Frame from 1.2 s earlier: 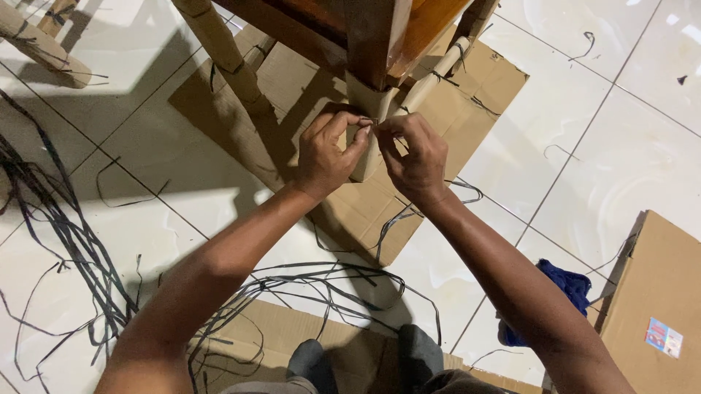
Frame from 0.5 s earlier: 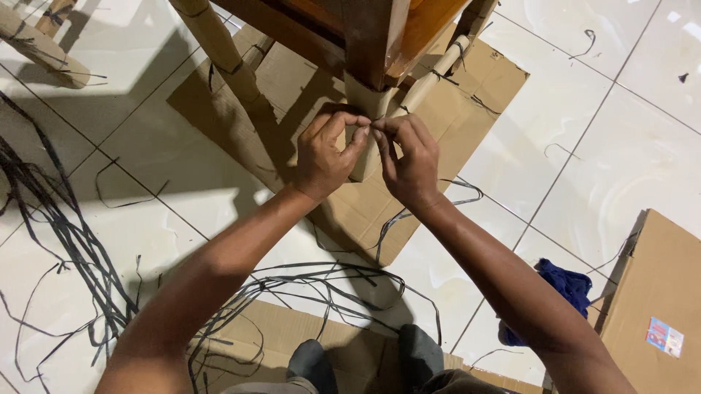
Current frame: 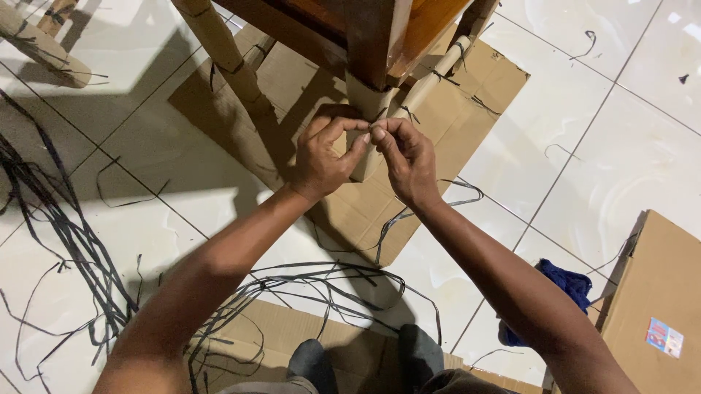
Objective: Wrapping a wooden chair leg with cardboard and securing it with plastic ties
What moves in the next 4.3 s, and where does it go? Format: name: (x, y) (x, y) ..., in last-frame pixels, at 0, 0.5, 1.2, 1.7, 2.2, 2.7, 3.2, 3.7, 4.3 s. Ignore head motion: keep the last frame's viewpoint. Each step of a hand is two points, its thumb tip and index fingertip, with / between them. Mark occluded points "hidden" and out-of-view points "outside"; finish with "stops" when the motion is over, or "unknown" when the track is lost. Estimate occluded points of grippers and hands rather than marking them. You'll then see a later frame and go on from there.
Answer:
short black plastic tie: (370, 125) (371, 126) (373, 125) (376, 126) (374, 129) (380, 133) (385, 130) (368, 108) (368, 108)
left hand: (364, 136)/(365, 127) (363, 134)/(364, 130) (358, 132)/(358, 132) (353, 126)/(350, 127) (352, 125)/(345, 127) (356, 126)/(344, 130) (353, 128)/(339, 136) (311, 202)/(310, 196) (294, 248)/(293, 241)
right hand: (377, 131)/(371, 133) (375, 128)/(370, 131) (385, 131)/(384, 131) (392, 138)/(391, 140) (385, 151)/(379, 146) (385, 162)/(377, 154) (398, 156)/(393, 150) (404, 198)/(402, 195) (395, 239)/(386, 232)

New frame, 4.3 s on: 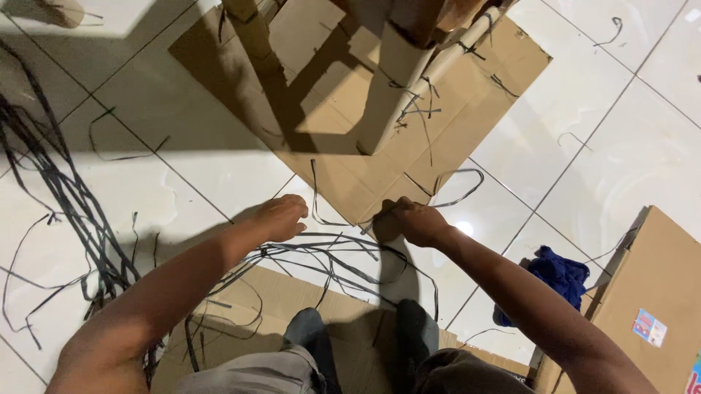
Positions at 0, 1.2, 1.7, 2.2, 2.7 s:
long black plastic tie: hidden (317, 223) (317, 223) (344, 197) (364, 188)
left hand: (303, 226)/(302, 218) (302, 225)/(297, 224) (303, 226)/(297, 225) (335, 209)/(339, 201) (335, 186)/(336, 191)
right hand: (406, 226)/(397, 217) (343, 237)/(329, 231) (341, 237)/(339, 240) (351, 201)/(353, 198) (391, 193)/(393, 194)

